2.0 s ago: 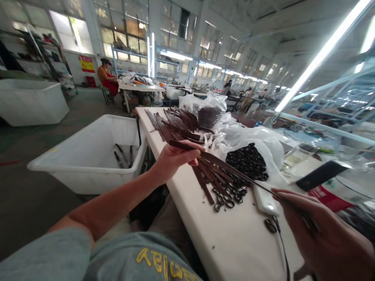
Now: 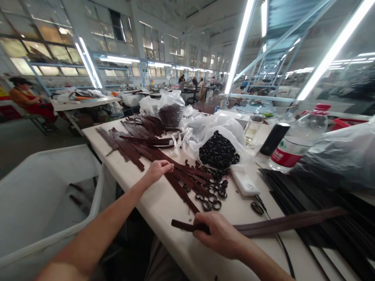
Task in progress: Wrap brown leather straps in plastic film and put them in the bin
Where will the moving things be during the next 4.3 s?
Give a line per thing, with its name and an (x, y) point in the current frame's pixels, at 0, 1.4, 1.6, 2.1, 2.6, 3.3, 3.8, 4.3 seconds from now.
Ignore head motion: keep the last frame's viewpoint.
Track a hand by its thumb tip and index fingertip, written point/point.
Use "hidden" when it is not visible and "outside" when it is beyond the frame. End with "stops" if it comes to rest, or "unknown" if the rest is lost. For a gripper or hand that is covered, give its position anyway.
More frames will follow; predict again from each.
brown leather strap: (261, 229) (302, 272) (310, 280) outside outside (285, 249) (277, 254) (275, 253)
clear plastic film sleeve: hidden (211, 197) (214, 198) (217, 198) (217, 201) (200, 180) (197, 179) (196, 180)
left hand: (174, 165)/(172, 170) (214, 226)/(211, 220) (207, 227)/(210, 225) (201, 247)/(204, 242) (205, 245)/(201, 243) (181, 173)/(181, 178) (185, 177)/(188, 178) (183, 178)/(187, 178)
right hand: (198, 233)/(197, 234) (217, 191)/(216, 192) (222, 187)/(221, 187) (225, 184)/(227, 186) (224, 183)/(226, 188) (223, 184)/(223, 189) (206, 204)/(211, 212) (207, 207)/(212, 214)

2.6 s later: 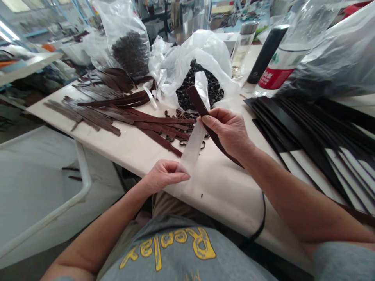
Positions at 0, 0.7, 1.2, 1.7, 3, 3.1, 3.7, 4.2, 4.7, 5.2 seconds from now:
brown leather strap: (270, 186) (262, 160) (253, 166) (252, 166) (234, 161) (228, 155) (221, 158) (215, 160) (185, 160) (189, 157)
clear plastic film sleeve: (196, 139) (176, 124) (173, 124) (173, 125) (167, 119) (162, 120) (153, 121) (130, 121) (124, 132) (136, 134)
left hand: (189, 178)/(187, 178) (154, 122)/(155, 128) (161, 126)/(164, 125) (159, 128)/(162, 126) (170, 122)/(172, 122) (177, 128)/(180, 126) (153, 125)/(152, 124) (141, 129)/(138, 125) (145, 139)/(153, 133) (153, 143)/(160, 139)
right hand: (200, 117)/(204, 122) (201, 119)/(203, 125) (186, 145)/(192, 151) (187, 148)/(193, 153) (189, 138)/(197, 153) (189, 139)/(195, 153) (189, 143)/(195, 157) (182, 149)/(191, 161) (181, 158)/(191, 170) (182, 156)/(192, 167)

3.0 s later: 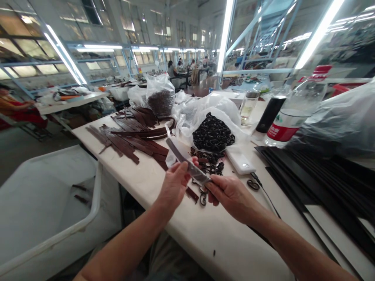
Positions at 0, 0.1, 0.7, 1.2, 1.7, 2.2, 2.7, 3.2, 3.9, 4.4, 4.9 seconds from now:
brown leather strap: (249, 215) (242, 207) (236, 209) (229, 210) (201, 205) (204, 202) (200, 203) (210, 200) (210, 195) (218, 195) (255, 199)
clear plastic film sleeve: (186, 162) (182, 161) (176, 162) (158, 160) (151, 168) (160, 171) (164, 180) (176, 189) (179, 184) (197, 187) (255, 199)
left hand: (189, 165)/(190, 164) (195, 171)/(196, 168) (176, 167)/(174, 164) (166, 170)/(163, 164) (170, 180)/(175, 174) (175, 184)/(180, 179) (146, 175)/(155, 169) (181, 187)/(190, 183) (173, 176)/(184, 174) (155, 172)/(163, 168) (192, 184)/(189, 176)
right hand: (205, 182)/(211, 198) (204, 182)/(209, 198) (204, 187)/(209, 201) (198, 192)/(206, 207) (197, 202)/(205, 216) (198, 199)/(206, 213) (198, 198)/(207, 212) (198, 204)/(201, 206) (203, 196)/(213, 208) (211, 196)/(224, 207) (249, 168)/(246, 158)

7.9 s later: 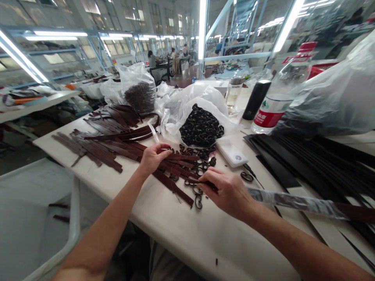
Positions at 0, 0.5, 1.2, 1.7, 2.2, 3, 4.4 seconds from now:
brown leather strap: (305, 205) (302, 215) (300, 208) (294, 202) (297, 220) (284, 218) (224, 201)
clear plastic film sleeve: (296, 203) (287, 212) (284, 204) (280, 197) (288, 219) (279, 216) (216, 198)
small dark strap loop: (171, 150) (179, 192) (177, 192) (182, 199) (191, 195) (180, 192) (169, 190)
left hand: (173, 152)/(170, 148) (183, 201)/(177, 184) (174, 188)/(178, 188) (183, 191)/(185, 194) (189, 199)/(191, 188) (174, 194)/(177, 186) (164, 188)/(167, 181)
right hand: (202, 183)/(203, 186) (194, 197)/(194, 200) (194, 198)/(196, 200) (192, 201)/(197, 204) (192, 197)/(197, 202) (188, 203)/(188, 189) (193, 209)/(190, 192)

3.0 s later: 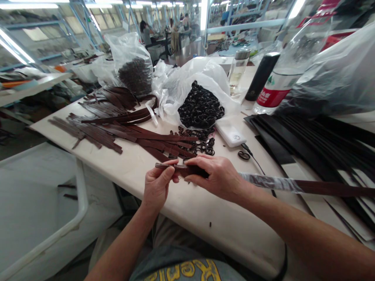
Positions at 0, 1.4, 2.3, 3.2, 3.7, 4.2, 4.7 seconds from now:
brown leather strap: (275, 183) (220, 174) (242, 130) (187, 217) (172, 179) (280, 173) (278, 174)
clear plastic film sleeve: (271, 183) (212, 171) (243, 158) (187, 217) (165, 178) (276, 173) (278, 174)
small dark strap loop: (178, 166) (167, 165) (220, 225) hidden hidden hidden hidden
left hand: (172, 168)/(175, 161) (162, 163)/(165, 158) (180, 198)/(185, 182) (141, 176)/(149, 172) (95, 170)/(92, 167) (185, 175)/(184, 164) (180, 175)/(177, 160)
right hand: (185, 176)/(186, 164) (190, 182)/(188, 168) (235, 126)/(225, 133) (183, 224)/(198, 230) (217, 219)/(197, 191) (264, 134)/(257, 109) (187, 181)/(184, 176)

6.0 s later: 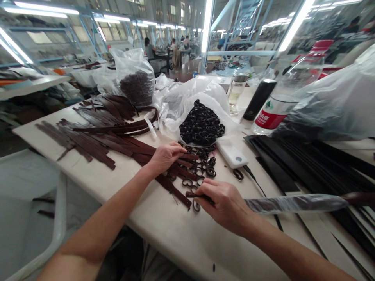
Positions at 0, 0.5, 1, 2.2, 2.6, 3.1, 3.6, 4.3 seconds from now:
brown leather strap: (293, 205) (303, 206) (298, 221) (294, 225) (277, 221) (266, 217) (259, 219) (262, 227)
clear plastic film sleeve: (296, 205) (303, 206) (299, 221) (294, 225) (282, 222) (270, 218) (269, 220) (271, 229)
small dark strap loop: hidden (182, 149) (176, 199) (175, 208) (170, 203) (175, 209) (167, 207) (171, 208)
left hand: (184, 155)/(188, 155) (182, 153)/(182, 147) (175, 202)/(176, 191) (178, 213)/(177, 201) (167, 207)/(167, 197) (175, 215)/(173, 203) (166, 210)/(166, 201) (171, 211)/(171, 200)
right hand: (197, 196)/(200, 200) (200, 191)/(201, 193) (194, 203)/(195, 205) (188, 212)/(189, 212) (186, 214)/(184, 199) (185, 212)/(187, 212) (185, 213)/(183, 200) (187, 210)/(188, 211)

